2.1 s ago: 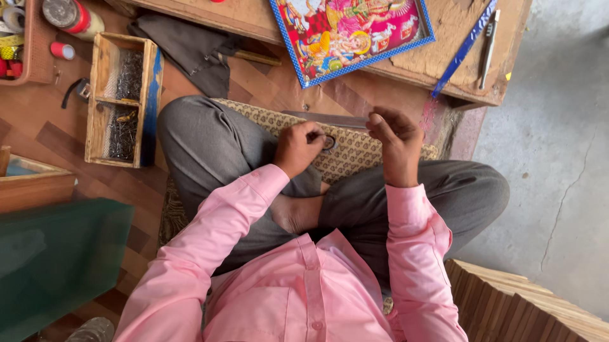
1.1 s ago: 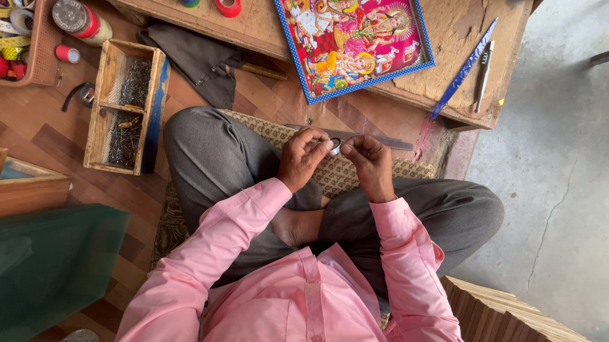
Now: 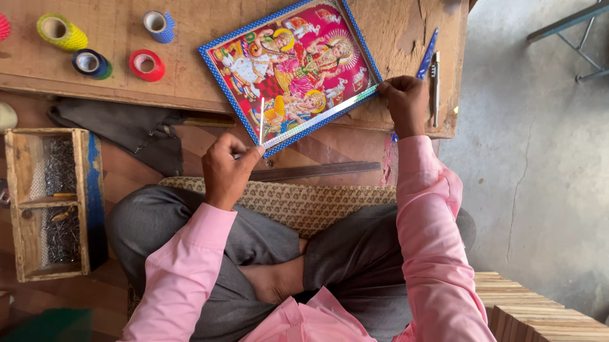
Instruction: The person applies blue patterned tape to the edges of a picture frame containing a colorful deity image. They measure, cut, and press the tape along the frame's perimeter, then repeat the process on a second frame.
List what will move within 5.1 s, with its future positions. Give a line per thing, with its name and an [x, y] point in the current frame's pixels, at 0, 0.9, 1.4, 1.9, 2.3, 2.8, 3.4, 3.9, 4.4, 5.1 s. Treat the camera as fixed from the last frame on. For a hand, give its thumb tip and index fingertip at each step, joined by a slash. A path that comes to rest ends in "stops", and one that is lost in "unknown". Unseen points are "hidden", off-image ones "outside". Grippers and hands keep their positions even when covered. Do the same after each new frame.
long blue patterned blade: [421, 74] [421, 74] [421, 74] [421, 74] [421, 74] [421, 74] [421, 74] [411, 86] [291, 130] [270, 140]
left hand: [261, 147]/[246, 153] [262, 147]/[257, 150] [264, 145]/[257, 150] [262, 146]/[254, 149] [262, 146]/[246, 138] [263, 148]/[255, 142] [266, 148]/[257, 142] [270, 153]/[260, 148] [262, 156]/[263, 146] [260, 159]/[266, 156]
right hand: [381, 83]/[383, 85] [380, 83]/[382, 84] [382, 81]/[383, 80] [379, 80]/[382, 82] [375, 81]/[380, 81] [339, 90]/[385, 79] [398, 95]/[408, 101] [407, 112]/[410, 107] [299, 168]/[296, 145] [282, 172]/[278, 150]

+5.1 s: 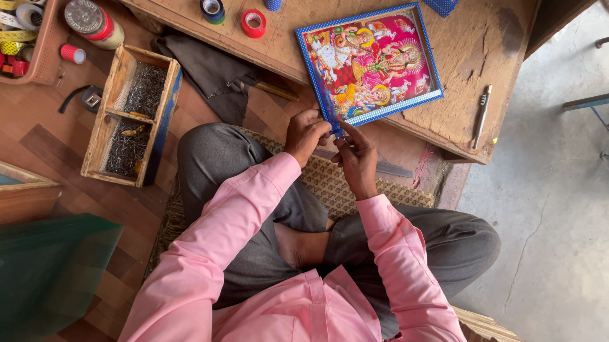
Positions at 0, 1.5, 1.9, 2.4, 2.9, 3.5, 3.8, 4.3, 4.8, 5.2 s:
blue-edged deity picture frame: [369, 66] [376, 68] [380, 74] [366, 61] stops
small silver holographic tape roll: hidden hidden hidden [329, 132] [347, 149] [341, 141] [335, 130] stops
long blue patterned blade: [332, 116] [466, 118] stops
left hand: [328, 124]/[332, 123] [344, 128]/[335, 136] [331, 111]/[327, 110] [334, 121]/[334, 99] [360, 166]/[356, 109] [358, 144]/[342, 147] [354, 128]/[332, 136] [351, 125]/[333, 138] [351, 124]/[335, 140] [351, 126]/[336, 126]
right hand: [340, 142]/[341, 123] [423, 112]/[430, 114] [378, 141]/[382, 126] [430, 102]/[440, 95] [367, 149]/[363, 140] [381, 134]/[383, 133] [434, 100]/[434, 102] [429, 102]/[428, 103] [428, 102]/[427, 102] [434, 100]/[437, 95]

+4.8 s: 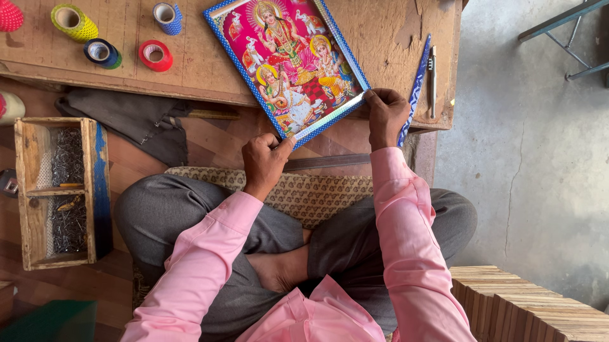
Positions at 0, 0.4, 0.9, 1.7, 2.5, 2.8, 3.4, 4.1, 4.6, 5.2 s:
long blue patterned blade: [415, 91] [415, 91] [415, 91] [415, 91] [417, 91] [416, 94] [313, 117] [285, 128] [284, 126] [415, 89]
left hand: [293, 137]/[282, 158] [293, 139]/[278, 143] [290, 139]/[276, 140] [290, 139]/[274, 130] [289, 140]/[272, 131] [286, 140]/[270, 131] [278, 138]/[274, 134] [276, 139]/[276, 137] [273, 137]/[279, 143] [273, 136]/[279, 142]
right hand: [368, 89]/[368, 89] [374, 85]/[376, 79] [365, 87]/[367, 84] [364, 89]/[376, 85] [402, 105]/[419, 105] [401, 111]/[420, 111] [324, 156]/[327, 134] [298, 163]/[298, 141] [298, 163]/[299, 142] [406, 101]/[420, 90]

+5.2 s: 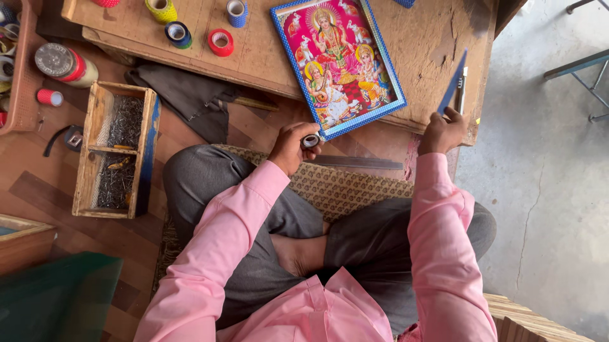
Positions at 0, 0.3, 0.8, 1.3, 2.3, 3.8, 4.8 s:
blue-edged deity picture frame: [338, 63] [338, 63] [350, 77] [342, 72] stops
small silver holographic tape roll: [310, 142] [320, 147] [289, 124] [304, 153] [329, 155] [294, 130] [294, 131]
left hand: [313, 124]/[317, 131] [324, 131]/[328, 137] [287, 112]/[277, 95] [309, 137]/[305, 131] [338, 161]/[333, 127] [312, 126]/[299, 130] [313, 125]/[299, 130]
right hand: [436, 110]/[451, 101] [394, 119]/[400, 119] [392, 134]/[388, 128] [413, 96]/[431, 81] [348, 154]/[341, 154] [416, 87]/[418, 89] [429, 85]/[428, 84]

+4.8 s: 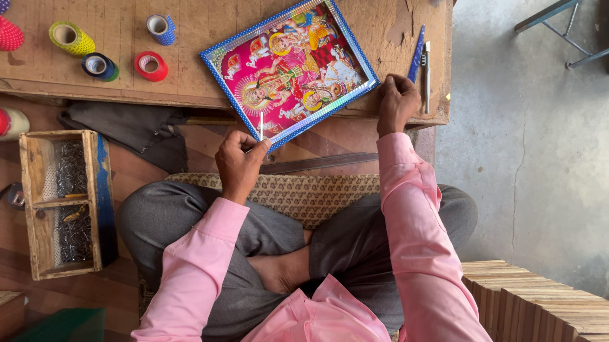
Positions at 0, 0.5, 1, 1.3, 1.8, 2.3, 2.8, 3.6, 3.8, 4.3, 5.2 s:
small silver holographic tape roll: [249, 150] [249, 147] [248, 148] [249, 146] hidden hidden hidden hidden hidden [260, 161] [254, 160]
long blue patterned blade: [412, 78] [412, 78] [412, 78] [412, 78] [412, 78] [412, 78] [412, 78] [403, 55] [305, 115] [262, 123] [394, 70]
left hand: [268, 141]/[255, 147] [266, 141]/[255, 144] [266, 142]/[255, 143] [265, 143]/[249, 137] [265, 143]/[253, 135] [264, 144]/[252, 136] [265, 142]/[252, 133] [265, 143]/[253, 135] [257, 145]/[250, 140] [254, 144]/[253, 141] [251, 141]/[259, 149]
right hand: [386, 72]/[386, 71] [373, 72]/[378, 73] [372, 73]/[376, 76] [372, 74]/[377, 75] [370, 68]/[377, 74] [302, 114]/[364, 96] [361, 99]/[384, 92] [393, 96]/[397, 88] [311, 154]/[313, 127] [278, 165]/[273, 141] [377, 107]/[388, 92]

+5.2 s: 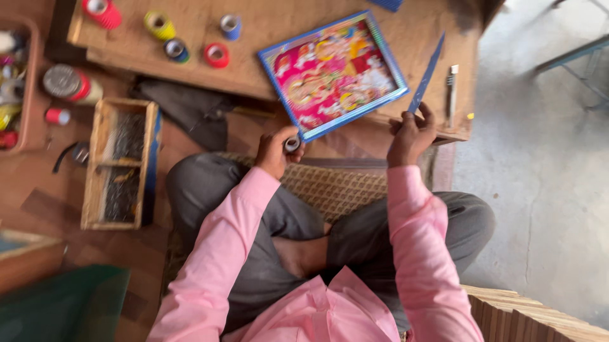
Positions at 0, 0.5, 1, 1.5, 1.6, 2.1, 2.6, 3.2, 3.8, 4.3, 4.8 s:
blue-edged deity picture frame: [333, 74] [352, 81] [329, 78] [333, 71] [333, 71] [333, 71] [333, 71] [333, 71] [327, 68] stops
small silver holographic tape roll: [292, 144] [316, 162] [298, 150] [308, 141] [316, 144] [324, 151] [324, 150] [295, 141] stops
long blue patterned blade: [424, 83] [435, 106] stops
left hand: [293, 127]/[298, 135] [319, 145]/[325, 151] [299, 130]/[303, 130] [317, 141]/[298, 111] [323, 146]/[310, 112] [331, 152]/[328, 121] [332, 153]/[326, 150] [312, 136]/[299, 145] [312, 136]/[307, 135] stops
right hand: [408, 110]/[419, 98] [348, 136]/[347, 131] [382, 116]/[381, 114] [370, 137]/[368, 128] [352, 146]/[346, 140] [344, 150]/[335, 147] [339, 148]/[336, 150] [395, 106]/[396, 108] [389, 112]/[390, 112] [388, 111]/[389, 112] [387, 109]/[390, 106]

